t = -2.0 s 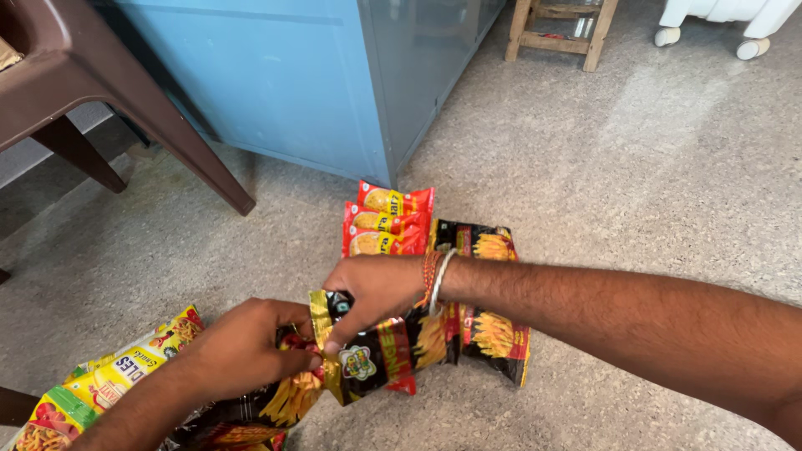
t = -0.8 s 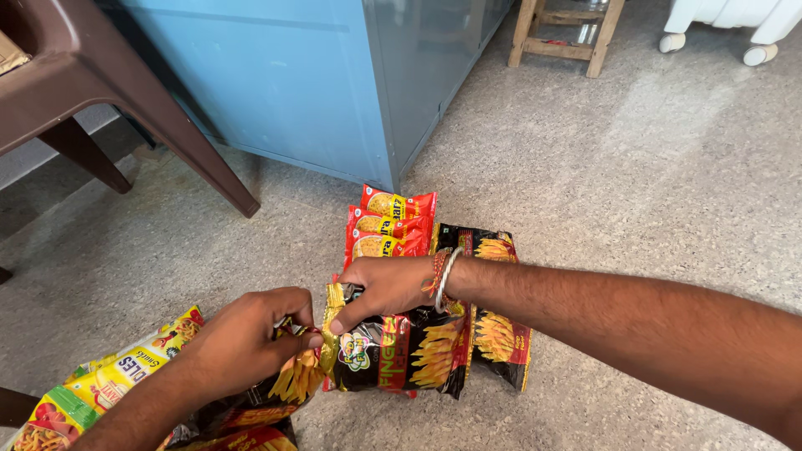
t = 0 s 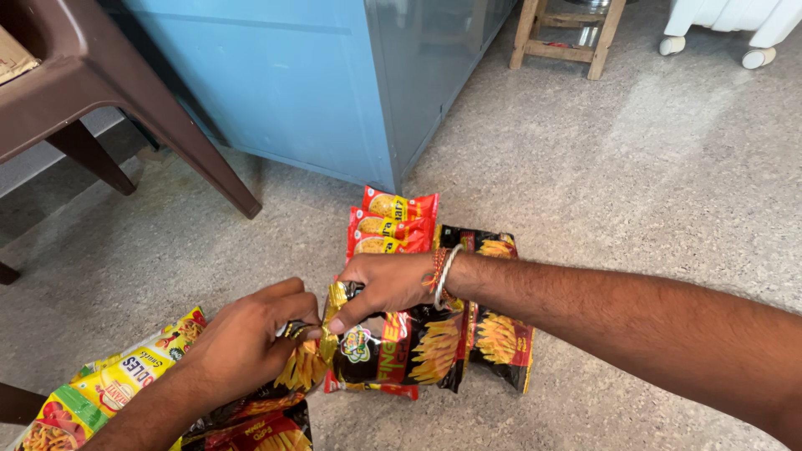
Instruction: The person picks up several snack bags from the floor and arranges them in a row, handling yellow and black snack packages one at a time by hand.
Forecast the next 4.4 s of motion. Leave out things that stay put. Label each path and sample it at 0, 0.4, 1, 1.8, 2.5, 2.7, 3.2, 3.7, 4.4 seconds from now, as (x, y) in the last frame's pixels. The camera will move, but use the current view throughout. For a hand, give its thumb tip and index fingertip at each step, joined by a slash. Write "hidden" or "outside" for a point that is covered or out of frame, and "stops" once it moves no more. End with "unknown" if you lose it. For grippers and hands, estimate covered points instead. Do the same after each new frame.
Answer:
black finger chips bag: (401, 342) (400, 336) (395, 337) (401, 337) (406, 324) (409, 319) (425, 311) (457, 296) (568, 348)
black finger chips bag: (271, 381) (269, 384) (266, 384) (259, 388) (252, 388) (250, 388) (252, 388) (270, 380) (303, 365)
black finger chips bag: (261, 438) (262, 443) (253, 439) (249, 442) (248, 442) (247, 442) (248, 443) (263, 439) (287, 437)
left hand: (303, 341)/(312, 323) (322, 338)/(319, 319) (326, 351)/(318, 332) (310, 349)/(322, 330) (297, 343)/(306, 329) (294, 348)/(305, 331) (299, 345)/(305, 331) (327, 344)/(323, 323) (330, 320)/(328, 296)
right hand: (333, 332)/(351, 329) (332, 329)/(349, 323) (335, 349)/(354, 333) (342, 347)/(346, 339) (352, 331)/(332, 333) (355, 330)/(348, 324) (366, 317)/(370, 306) (400, 307)/(395, 273) (336, 345)/(330, 293)

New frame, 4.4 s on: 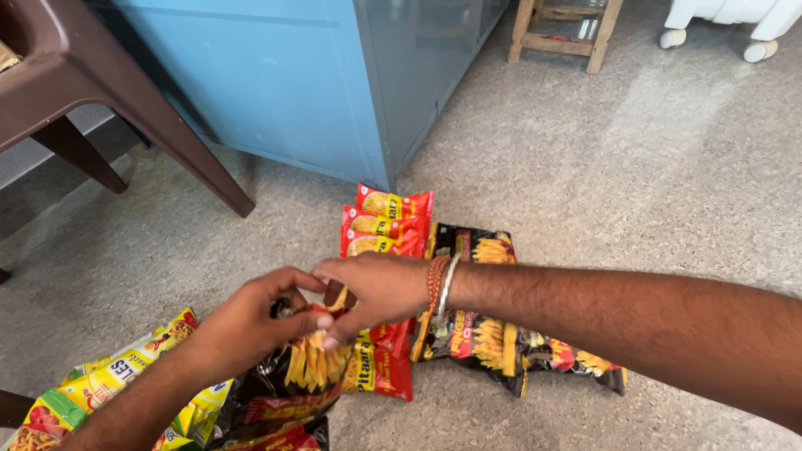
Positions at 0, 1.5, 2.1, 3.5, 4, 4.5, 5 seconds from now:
black finger chips bag: (298, 367) (331, 304) (377, 324) (378, 350) (377, 351) (382, 349) (376, 342)
black finger chips bag: (282, 441) (312, 424) (308, 422) (282, 398) (282, 400) (283, 408) (274, 391)
left hand: (325, 322)/(324, 297) (313, 380)/(330, 349) (300, 353)/(302, 360) (296, 319)/(282, 351) (294, 317)/(280, 345) (299, 335)/(292, 352) (288, 321)/(267, 337)
right hand: (332, 347)/(326, 294) (294, 391)/(238, 311) (312, 347)/(315, 330) (302, 308)/(304, 317) (302, 303)/(303, 313) (304, 314)/(303, 321) (292, 305)/(296, 309)

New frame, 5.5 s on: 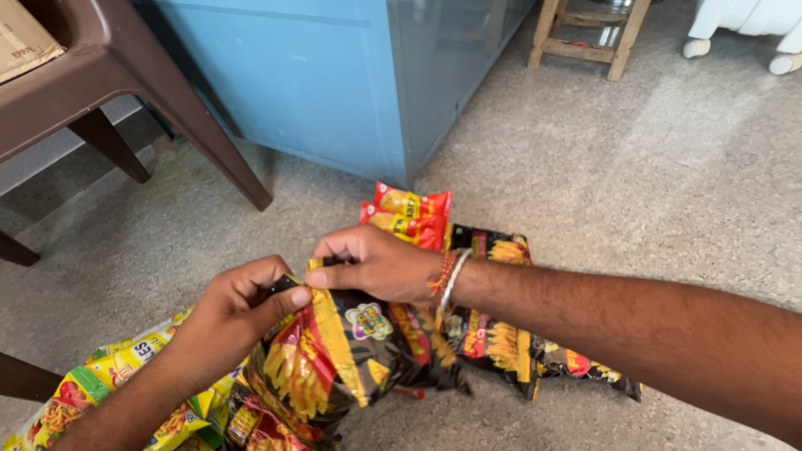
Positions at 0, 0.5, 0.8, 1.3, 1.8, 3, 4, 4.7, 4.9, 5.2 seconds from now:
black finger chips bag: (391, 326) (407, 340) (407, 344) (405, 346) (403, 342) (410, 353) (410, 360) stops
black finger chips bag: (294, 366) (299, 374) (299, 375) (295, 365) (297, 369) (281, 381) stops
strip of black chips bags: (269, 428) (268, 424) (259, 424) (254, 422) (249, 420) (224, 443) (226, 432) (220, 437) (223, 433) (225, 431)
left hand: (303, 296)/(291, 315) (330, 350)/(328, 345) (333, 346)/(320, 343) (328, 335)/(312, 332) (347, 363)/(339, 331) (340, 367)/(331, 351) (333, 356)/(326, 340) (338, 379)/(340, 349) (337, 376)/(338, 353) (334, 368)/(336, 352)
right hand: (312, 280)/(313, 287) (335, 344)/(346, 315) (332, 349)/(335, 338) (333, 326)/(329, 326) (339, 354)/(353, 319) (345, 337)/(355, 328) (352, 348)/(345, 344) (348, 371)/(350, 352) (357, 375)/(365, 350) (351, 367)/(351, 360)

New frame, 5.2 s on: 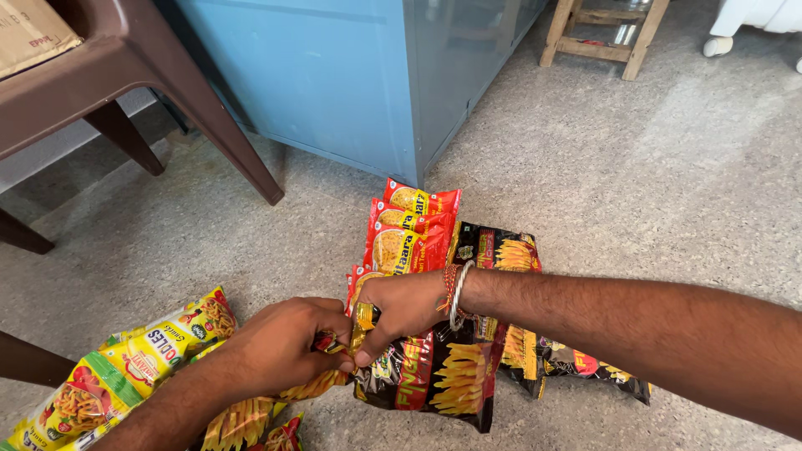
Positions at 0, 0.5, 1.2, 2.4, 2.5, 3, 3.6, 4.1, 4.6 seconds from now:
black finger chips bag: (424, 361) (423, 362) (415, 339) (414, 320) (414, 326) (415, 330) (425, 334) (423, 326) (425, 333)
black finger chips bag: (294, 376) (291, 374) (284, 368) (283, 357) (286, 360) (282, 356) (278, 369) (282, 376) (279, 391)
strip of black chips bags: (234, 427) (235, 429) (227, 432) (225, 416) (230, 409) (235, 392) (228, 428) (229, 436) (229, 450)
left hand: (344, 367)/(346, 351) (345, 357)/(345, 341) (342, 345)/(339, 325) (337, 330)/(343, 303) (333, 337)/(332, 322) (329, 336)/(335, 321) (343, 346)/(341, 324) (343, 352)/(351, 338) (355, 360)/(340, 365)
right hand: (361, 367)/(360, 359) (361, 348)/(358, 347) (360, 349)/(361, 326) (355, 322)/(360, 307) (358, 331)/(359, 314) (359, 326)/(349, 321) (363, 328)/(356, 323) (369, 339)/(358, 328) (374, 350)/(365, 341)

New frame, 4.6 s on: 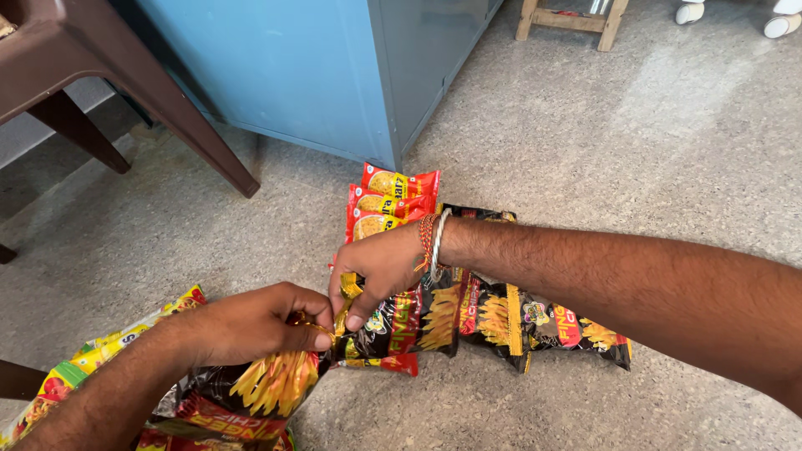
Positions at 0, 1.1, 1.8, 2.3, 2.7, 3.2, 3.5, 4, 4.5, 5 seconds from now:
black finger chips bag: (403, 313) (403, 308) (403, 300) (411, 289) (426, 281) (460, 251) (471, 245) (476, 238) (473, 229) (476, 221)
black finger chips bag: (257, 381) (254, 372) (249, 366) (255, 351) (270, 344) (307, 316) (324, 310) (336, 303) (332, 293) (337, 290)
strip of black chips bags: (207, 442) (204, 437) (198, 429) (212, 420) (221, 411) (258, 379) (269, 368) (274, 354) (282, 343) (287, 342)
left hand: (334, 345)/(319, 351) (320, 337)/(320, 335) (317, 336)/(324, 326) (319, 321)/(326, 310) (334, 316)/(331, 310) (360, 296)/(375, 283) (369, 290)/(386, 276) (366, 286)/(391, 275) (370, 282)/(394, 276) (373, 280)/(397, 275)
right hand: (353, 333)/(344, 326) (354, 327)/(341, 320) (353, 319)/(340, 316) (362, 305)/(348, 300) (377, 300)/(364, 289) (408, 278)/(396, 273) (418, 274)/(405, 268) (431, 271)/(412, 262) (429, 251)/(422, 249) (421, 249)/(420, 244)

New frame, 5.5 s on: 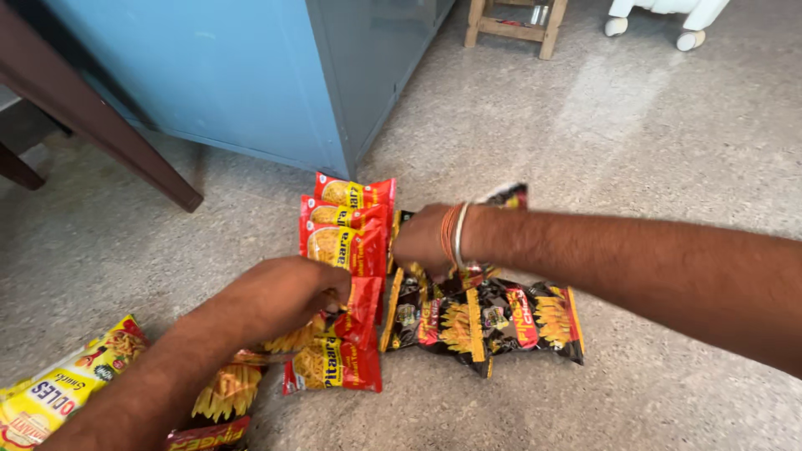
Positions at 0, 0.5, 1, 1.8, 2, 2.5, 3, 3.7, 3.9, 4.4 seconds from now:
black finger chips bag: (466, 241) (450, 268) stops
black finger chips bag: (282, 330) (278, 323) (267, 309) (300, 328) (326, 347) (342, 358) (352, 363) (346, 356) (347, 355) (338, 350)
strip of black chips bags: (223, 395) (214, 417) (201, 441) (241, 426) outside outside (176, 448) (176, 412) (180, 410) (180, 394)
left hand: (328, 306)/(338, 297) (325, 276)/(316, 250) (276, 309)/(274, 285) (239, 333)/(253, 352) (233, 335)/(263, 344) (210, 356)/(237, 355) (215, 329)/(240, 344) (215, 290)/(198, 321) (218, 290)/(205, 323) (217, 277)/(210, 308)
right hand: (441, 278)/(424, 271) (334, 312)/(329, 283) (314, 268)/(329, 268) (256, 335)/(221, 264) (208, 389)/(221, 335) (208, 365)/(246, 353) (231, 332)/(232, 328) (220, 294)/(226, 306) (229, 294)/(231, 302) (227, 275)/(224, 291)

